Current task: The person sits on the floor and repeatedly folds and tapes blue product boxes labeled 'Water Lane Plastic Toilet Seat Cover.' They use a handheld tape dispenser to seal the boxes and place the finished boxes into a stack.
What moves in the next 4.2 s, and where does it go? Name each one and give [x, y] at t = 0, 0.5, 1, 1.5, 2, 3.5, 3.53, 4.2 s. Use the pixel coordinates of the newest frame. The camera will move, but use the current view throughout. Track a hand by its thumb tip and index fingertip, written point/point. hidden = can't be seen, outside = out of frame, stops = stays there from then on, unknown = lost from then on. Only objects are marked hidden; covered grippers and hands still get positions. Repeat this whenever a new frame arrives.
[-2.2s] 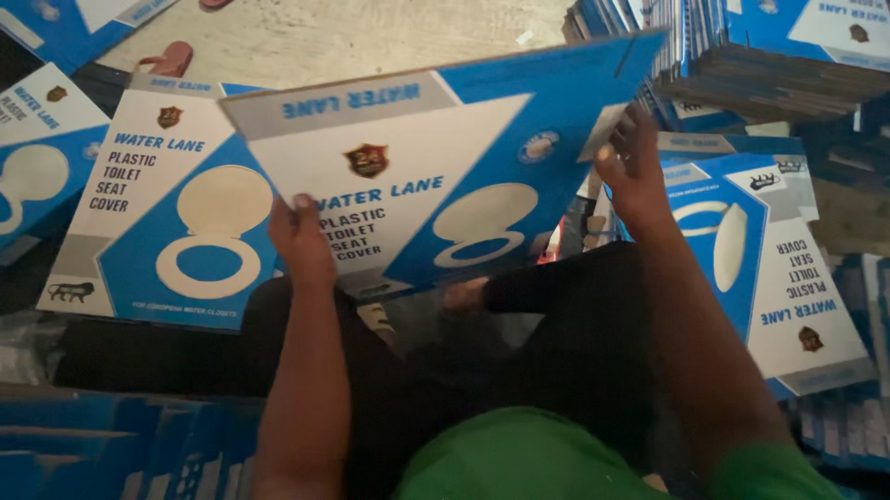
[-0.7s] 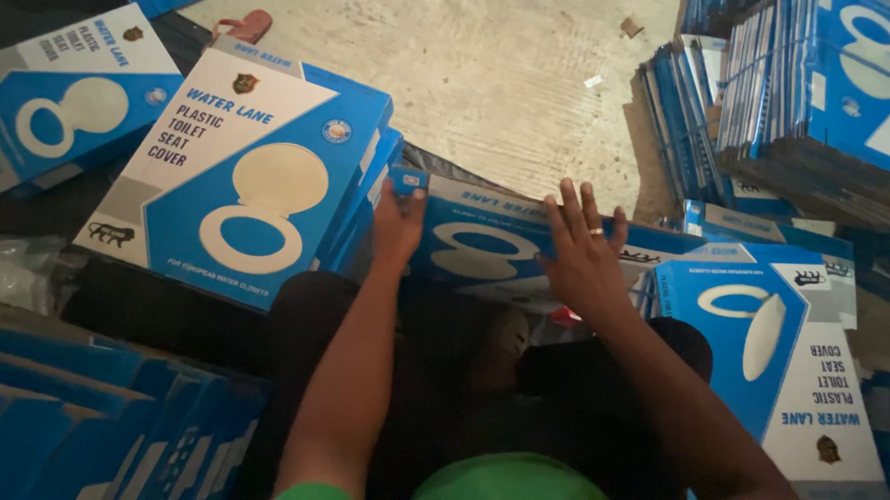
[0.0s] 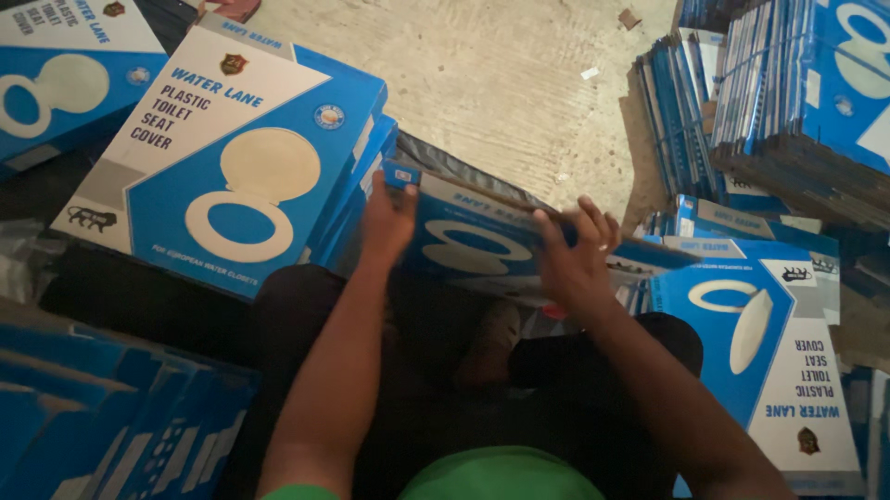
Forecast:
blue and white toilet seat cover box: [521, 247] [513, 245] [519, 243] [556, 244] [548, 243] [511, 241] [513, 243] [519, 241]
left hand: [413, 187]/[384, 168] [443, 220]/[384, 165] [448, 231]/[401, 170] [456, 252]/[448, 198] [428, 248]/[447, 201] [409, 220]/[411, 194] [409, 221]/[411, 196] [410, 207]/[372, 164]
right hand: [536, 244]/[536, 215] [521, 240]/[535, 226] [508, 235]/[510, 213] [501, 237]/[492, 220] [472, 233]/[463, 225] [609, 255]/[638, 227] [609, 254]/[637, 227] [617, 252]/[665, 226]

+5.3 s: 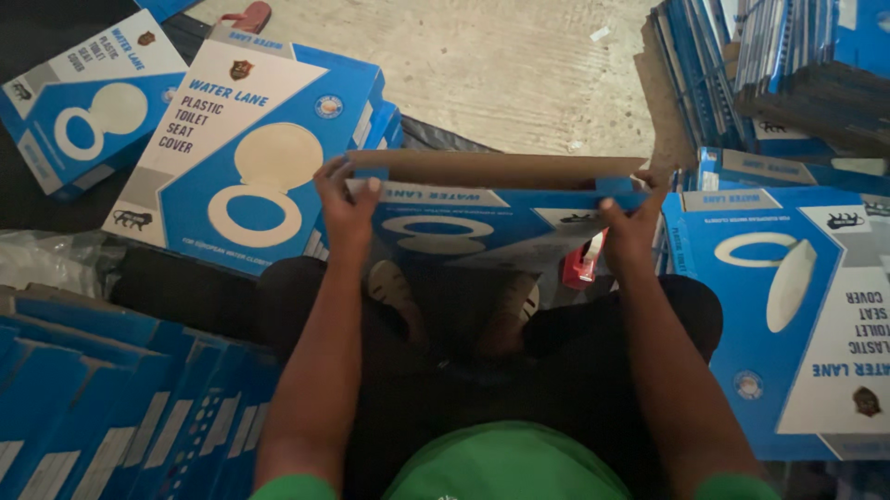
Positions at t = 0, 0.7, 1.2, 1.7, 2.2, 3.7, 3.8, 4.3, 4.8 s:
blue and white toilet seat cover box: [489, 219] [488, 213] [487, 205] [479, 203] [486, 225] [486, 223] [480, 217] [473, 226] [469, 230]
left hand: [376, 181]/[343, 158] [387, 173]/[344, 155] [462, 207]/[456, 172] [468, 211]/[459, 164] [460, 220]/[457, 190] [442, 201]/[455, 159] [450, 214]/[456, 158] [431, 231]/[434, 170] [382, 229]/[380, 170]
right hand: [601, 201]/[635, 174] [577, 188]/[590, 165] [588, 176]/[591, 155] [567, 181]/[616, 134] [503, 200]/[511, 179] [533, 220]/[553, 175] [530, 219]/[547, 172] [544, 231]/[558, 192] [536, 235]/[544, 178]

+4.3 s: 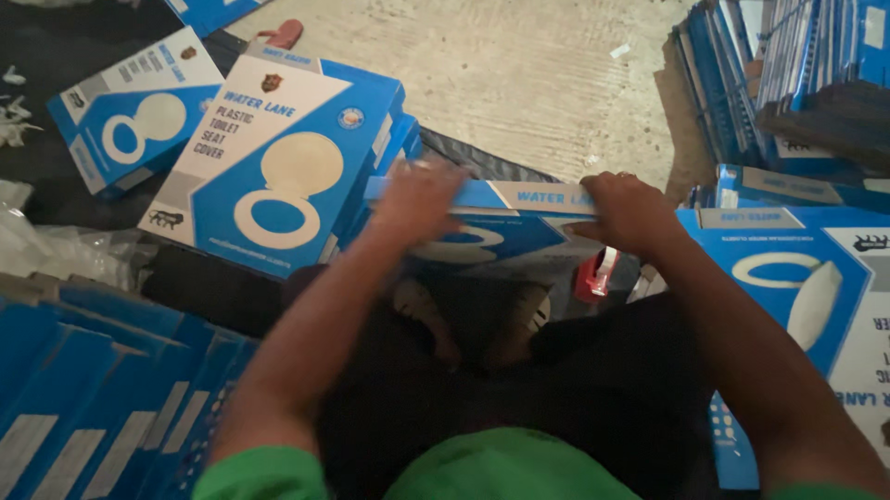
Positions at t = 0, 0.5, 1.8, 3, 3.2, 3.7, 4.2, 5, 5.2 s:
blue and white toilet seat cover box: [501, 226] [497, 230] [496, 209] [502, 206] [496, 205] [517, 193] [519, 191] stops
left hand: [460, 231]/[462, 172] [413, 230]/[411, 174] [547, 236]/[553, 184] [558, 213]/[576, 184] [549, 201]/[565, 168] [552, 198]/[554, 176] stops
right hand: [573, 230]/[587, 192] [564, 234]/[572, 177] [658, 170]/[638, 144] [671, 232]/[677, 199] [681, 296]/[688, 294] [594, 302]/[608, 299] [607, 291]/[613, 295] [605, 321]/[608, 325] [600, 327]/[605, 330]

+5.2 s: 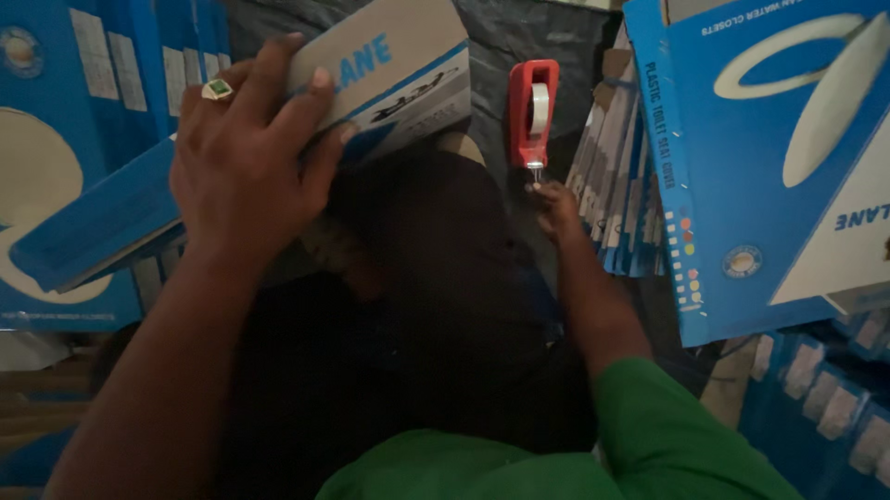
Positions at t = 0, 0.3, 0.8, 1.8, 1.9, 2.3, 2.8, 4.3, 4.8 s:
blue and white toilet seat cover box: [271, 150] [278, 144] [250, 164] [243, 173] [246, 171] [274, 171] [259, 183] [252, 218] [249, 211]
left hand: [347, 124]/[322, 86] [343, 128]/[328, 85] [341, 131]/[358, 70] [337, 150]/[340, 90] [336, 150]/[343, 91] [349, 154]/[356, 96] [344, 158]/[365, 107] [223, 245]/[185, 177] [234, 252]/[198, 178]
right hand: [537, 183]/[544, 184] [536, 173]/[532, 178] [553, 179]/[544, 173] [437, 70]/[444, 65] [441, 72]/[444, 65] [463, 81]/[494, 43] [447, 96]/[454, 4] [359, 160]/[263, 24] [269, 209]/[165, 164]

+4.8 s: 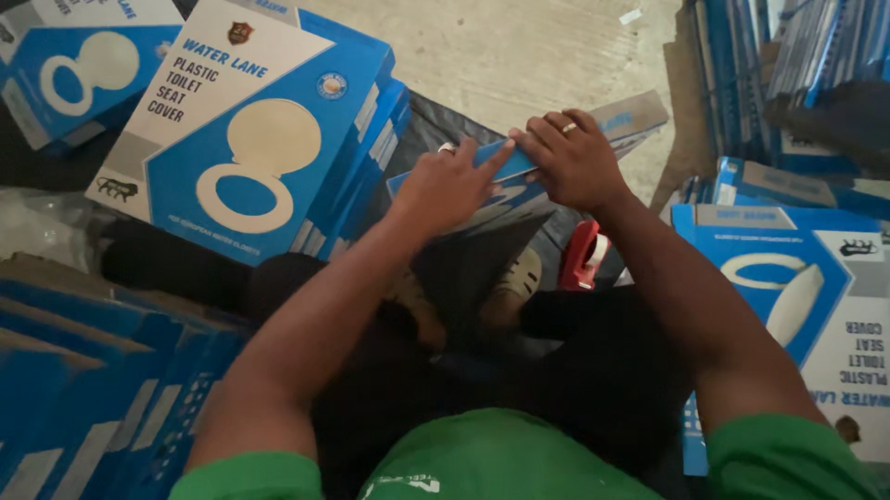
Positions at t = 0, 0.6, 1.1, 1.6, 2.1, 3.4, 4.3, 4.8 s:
blue and white toilet seat cover box: [521, 169] [540, 168] [541, 172] [536, 172] [535, 173] [534, 159] [517, 149] [516, 150]
left hand: [489, 191]/[504, 146] [487, 185]/[483, 154] [487, 200]/[480, 178] [489, 194]/[480, 175] [484, 192]/[477, 176] [482, 185]/[476, 163] [483, 171]/[507, 156] [484, 171]/[505, 156]
right hand: [527, 174]/[515, 128] [633, 265]/[642, 262] [584, 292]/[591, 286] [586, 284]/[591, 288] [589, 288]/[586, 291] [579, 302]/[576, 309] [549, 153]/[545, 163] [544, 153]/[539, 161]

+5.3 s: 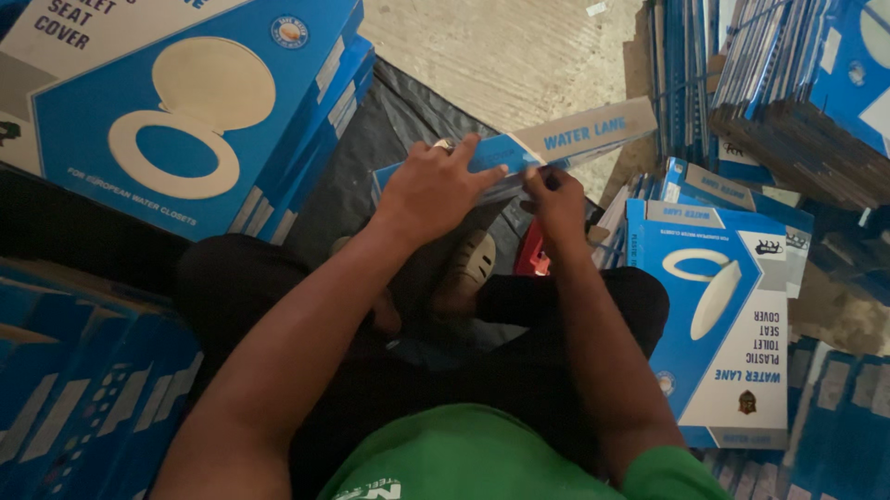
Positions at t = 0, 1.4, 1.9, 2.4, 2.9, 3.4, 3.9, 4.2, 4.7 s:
blue and white toilet seat cover box: [512, 158] [512, 163] [503, 175] [509, 144] [513, 167] [514, 157] [503, 163] stops
left hand: [477, 181]/[502, 166] [483, 181]/[495, 170] [423, 211]/[437, 163] [437, 213]/[441, 176] [435, 195]/[431, 170] [425, 199]/[414, 192] stops
right hand: [528, 165]/[525, 174] [539, 142]/[541, 99] [518, 173]/[511, 115] [494, 168]/[463, 138] [529, 178]/[529, 128] [576, 304]/[575, 304] [558, 295]/[562, 294] [567, 284]/[572, 287] [567, 282]/[563, 286]

